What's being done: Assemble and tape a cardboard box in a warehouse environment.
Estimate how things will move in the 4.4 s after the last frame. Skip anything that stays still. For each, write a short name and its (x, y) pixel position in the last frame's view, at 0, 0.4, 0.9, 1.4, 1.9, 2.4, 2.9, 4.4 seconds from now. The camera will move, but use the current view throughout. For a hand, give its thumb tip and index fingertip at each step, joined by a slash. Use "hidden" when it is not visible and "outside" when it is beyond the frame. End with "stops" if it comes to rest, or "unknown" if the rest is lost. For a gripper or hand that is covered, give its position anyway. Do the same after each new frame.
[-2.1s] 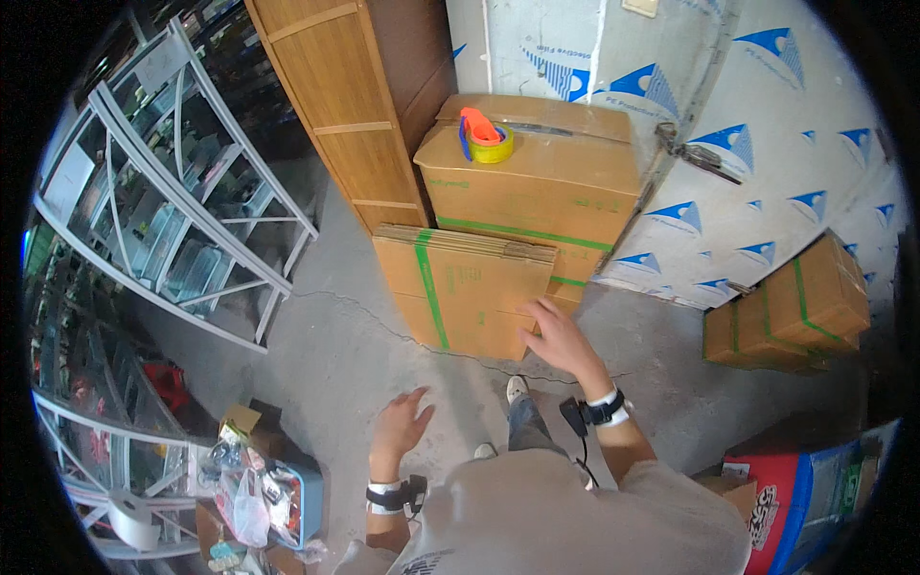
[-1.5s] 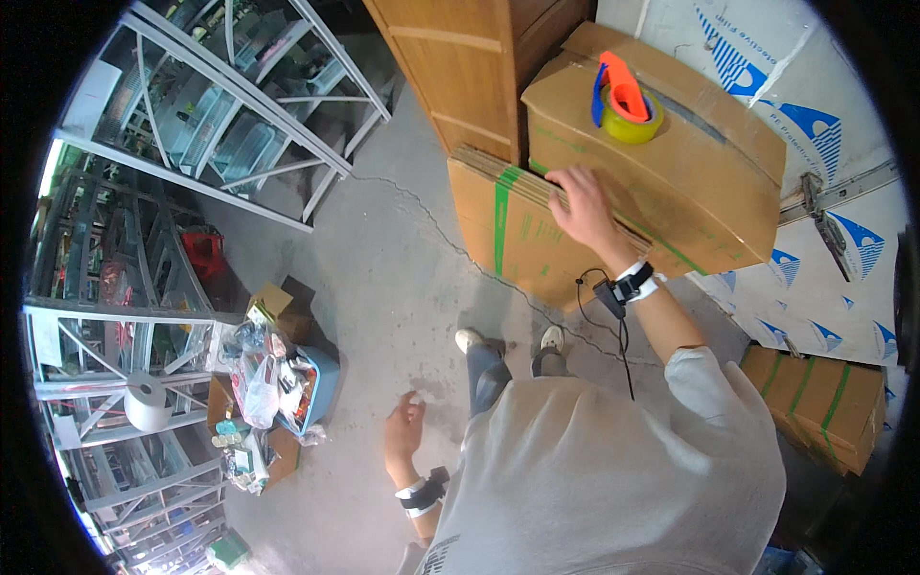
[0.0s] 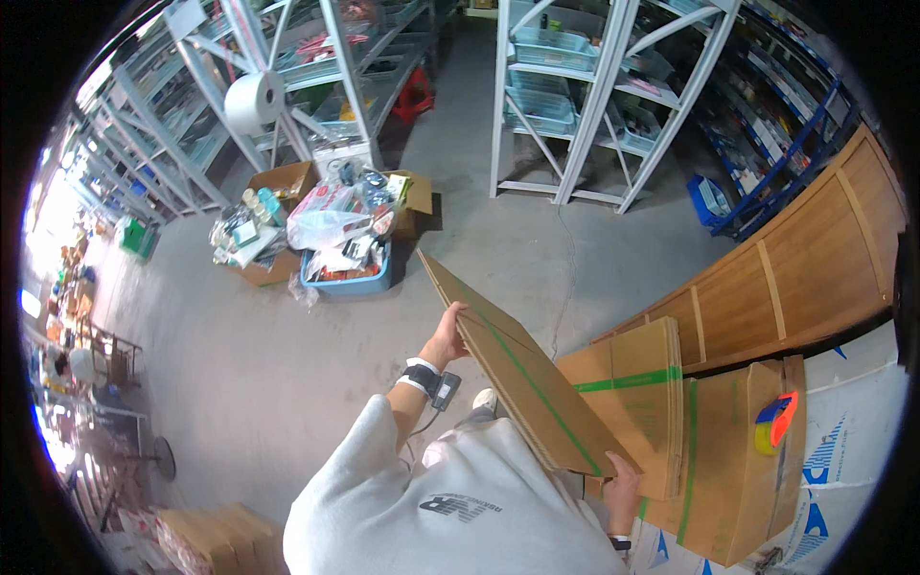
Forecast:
brown cardboard box with green stripe: (529, 382) (493, 430) (392, 413) (384, 450) (391, 456) (382, 446) (414, 425) (472, 331)
left hand: (465, 299)/(479, 312) (446, 396)/(452, 397) (406, 442)/(400, 426) (396, 457)/(389, 449) (398, 456)/(399, 449) (386, 459)/(386, 455) (381, 470)/(375, 465) (391, 381)/(374, 380)
right hand: (614, 473)/(613, 453) (581, 513)/(585, 486) (475, 504)/(471, 481) (466, 510)/(460, 496) (469, 510)/(463, 495) (468, 510)/(474, 496) (495, 440)/(505, 443) (508, 394)/(508, 400)

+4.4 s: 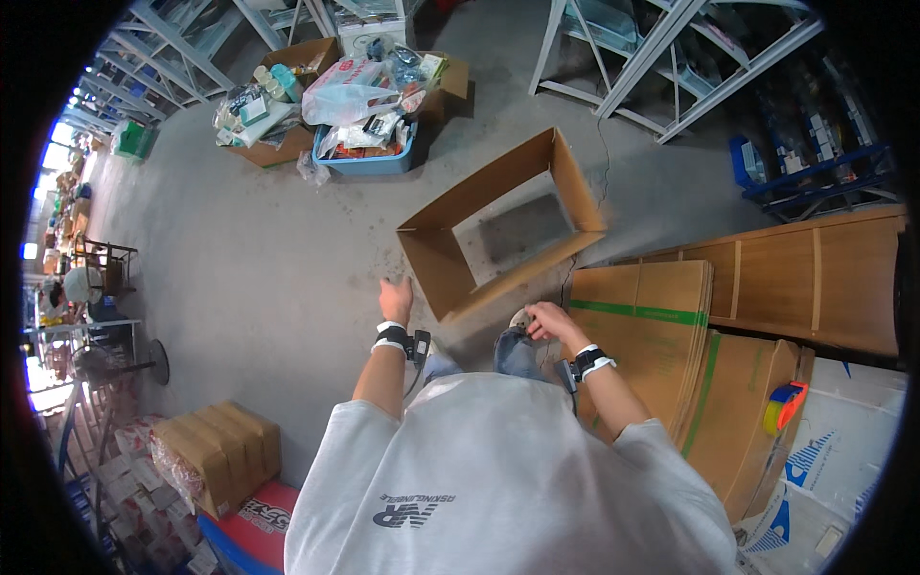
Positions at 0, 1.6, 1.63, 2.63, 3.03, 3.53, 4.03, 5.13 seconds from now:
brown cardboard box with green stripe: (500, 226) (503, 181) (510, 179) (491, 194) (487, 193) (490, 185) (491, 174) (482, 170)
left hand: (405, 274)/(385, 272) (445, 224)/(423, 216) (445, 218)/(424, 213) (465, 224)/(457, 222) (460, 222)/(465, 228) (455, 218)/(460, 220) (444, 201)/(446, 208) (461, 238)/(465, 214)
right hand: (532, 299)/(531, 306) (550, 213)/(573, 205) (549, 214)/(574, 205) (525, 241)/(530, 226) (524, 233)/(532, 225) (525, 233)/(527, 225) (526, 216)/(525, 211) (499, 162)/(508, 144)

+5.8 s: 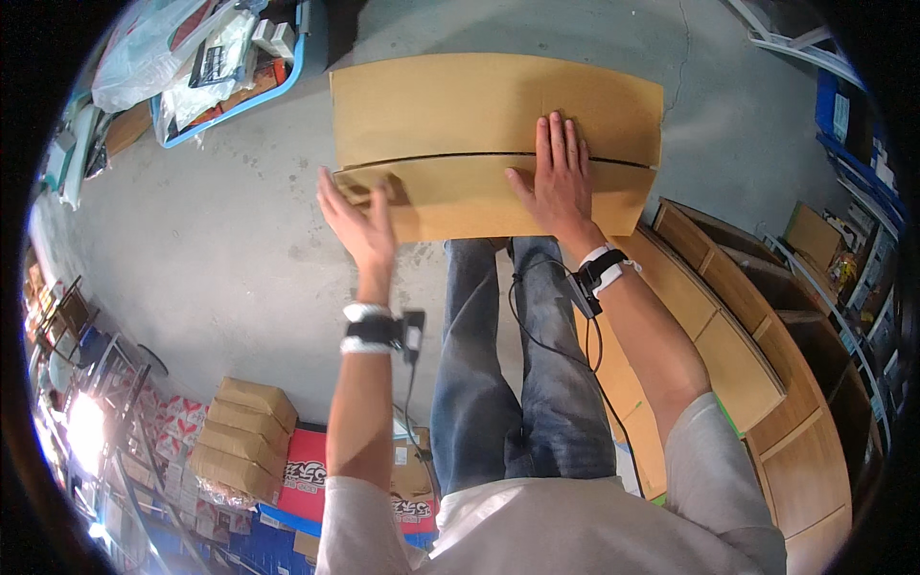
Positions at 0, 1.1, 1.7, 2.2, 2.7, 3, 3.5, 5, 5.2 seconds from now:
brown cardboard box with green stripe: (496, 149) (527, 183) (551, 197) (560, 195) (557, 230) (576, 242) (577, 232) (594, 243) (596, 244)
left hand: (404, 195)/(354, 166) (425, 95)/(390, 87) (569, 133)/(532, 83) (575, 156)/(545, 112) (596, 240)/(605, 202) (612, 241)/(621, 205) (589, 231)/(600, 194) (636, 184)/(646, 152) (638, 182)/(649, 149)
right hand: (516, 164)/(551, 115) (615, 264)/(619, 260) (552, 319)/(540, 319) (610, 280)/(610, 274) (517, 357)/(516, 353) (458, 436)/(458, 434) (534, 341)/(538, 340) (629, 189)/(660, 170) (628, 190)/(660, 170)

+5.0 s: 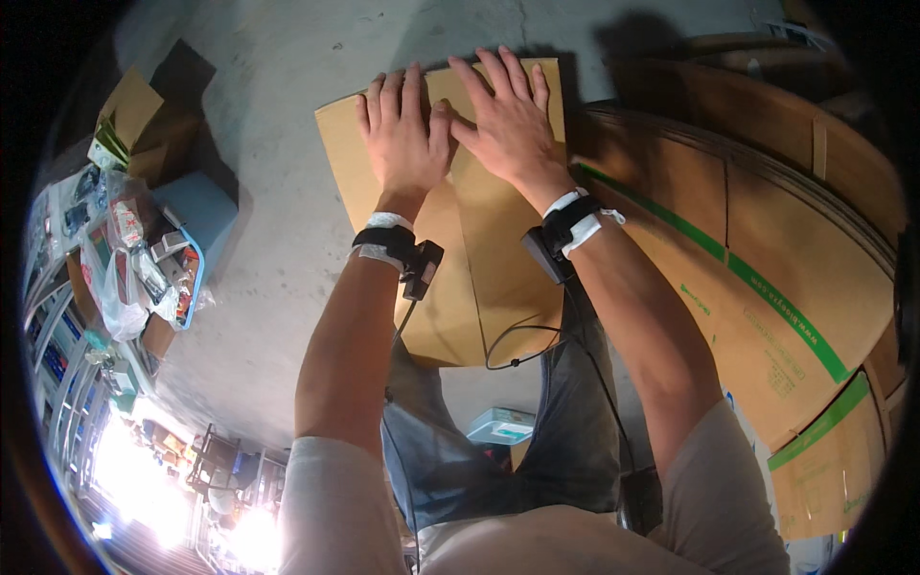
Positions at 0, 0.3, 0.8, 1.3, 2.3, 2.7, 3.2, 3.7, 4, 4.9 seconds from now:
brown cardboard box with green stripe: (453, 204) (452, 206) (451, 204) (454, 203) (459, 210) (466, 219) (480, 262) (496, 252) (499, 264) (497, 266)
left hand: (444, 100)/(417, 61) (438, 98)/(410, 58) (435, 99)/(417, 67) (438, 89)/(417, 68) (439, 100)/(424, 60) (450, 107)/(431, 64) (483, 180)/(471, 135) (494, 203)/(478, 160) (485, 202)/(480, 163) (478, 196)/(472, 158)
right hand: (447, 111)/(457, 56) (446, 113)/(457, 58) (447, 112)/(457, 56) (446, 111)/(454, 56) (450, 98)/(460, 49) (461, 102)/(473, 55) (492, 177)/(500, 135) (506, 187)/(510, 142) (728, 378)/(752, 343) unknown

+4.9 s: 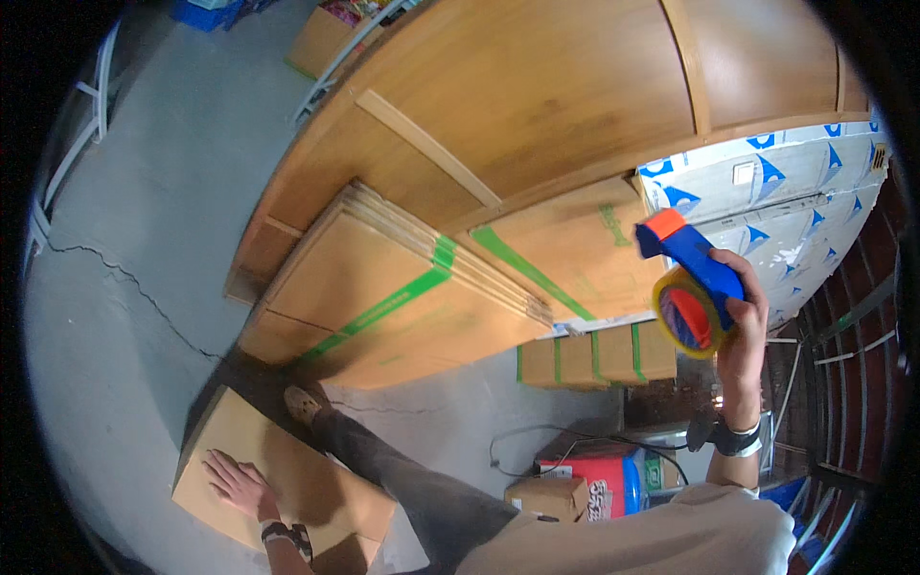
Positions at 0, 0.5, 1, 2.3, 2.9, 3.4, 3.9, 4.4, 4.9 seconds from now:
blue and orange tape dispenser with yellow tape: (691, 283) (363, 314) (197, 375) (192, 397) (208, 421) (225, 452) (252, 467) (267, 481) (294, 493)
left hand: (236, 463)/(210, 448) (252, 458)/(223, 442) (254, 451)/(228, 437) (257, 449)/(231, 432) (258, 449)/(234, 435) (270, 453)/(246, 438) (299, 472)/(271, 459) (324, 490)/(300, 482) (336, 495)/(309, 489)
right hand: (723, 292)/(706, 245) (395, 284)/(370, 297) (174, 367)/(179, 366) (160, 410)/(171, 397) (168, 422)/(190, 411) (206, 461)/(207, 437) (251, 488)/(237, 453) (274, 500)/(250, 469) (309, 518)/(283, 484)

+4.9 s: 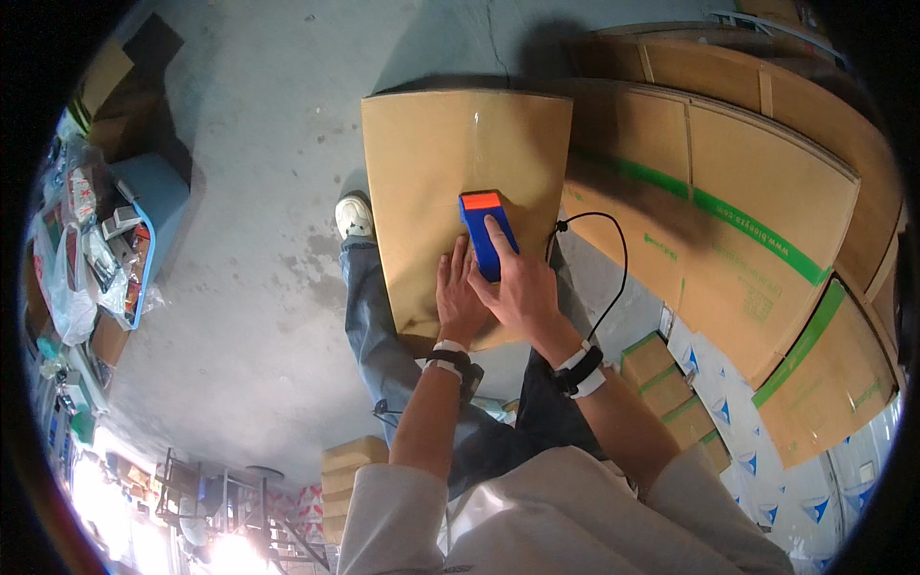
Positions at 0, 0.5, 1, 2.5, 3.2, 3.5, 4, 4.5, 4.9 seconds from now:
brown cardboard box with green stripe: (463, 211) (470, 209) (471, 208) (452, 238) (452, 246) (462, 258) (466, 255) (470, 258) (472, 260)
blue and orange tape dispenser with yellow tape: (489, 234) (488, 237) (483, 289) (468, 321) (470, 355) (470, 355) (464, 391) (455, 331) (450, 310)
left hand: (497, 274)/(479, 242) (506, 150)/(516, 112) (520, 146)/(543, 111) (498, 230)/(507, 189) (498, 229)/(509, 189) (499, 287)/(521, 261) (492, 282)/(515, 257) unknown
right hand: (476, 271)/(496, 217) (470, 275)/(491, 217) (466, 322)/(486, 266) (455, 346)/(475, 313) (462, 381)/(476, 346) (459, 378)/(477, 347) (453, 410)/(467, 379) (446, 359)/(457, 330) (435, 330)/(443, 310)

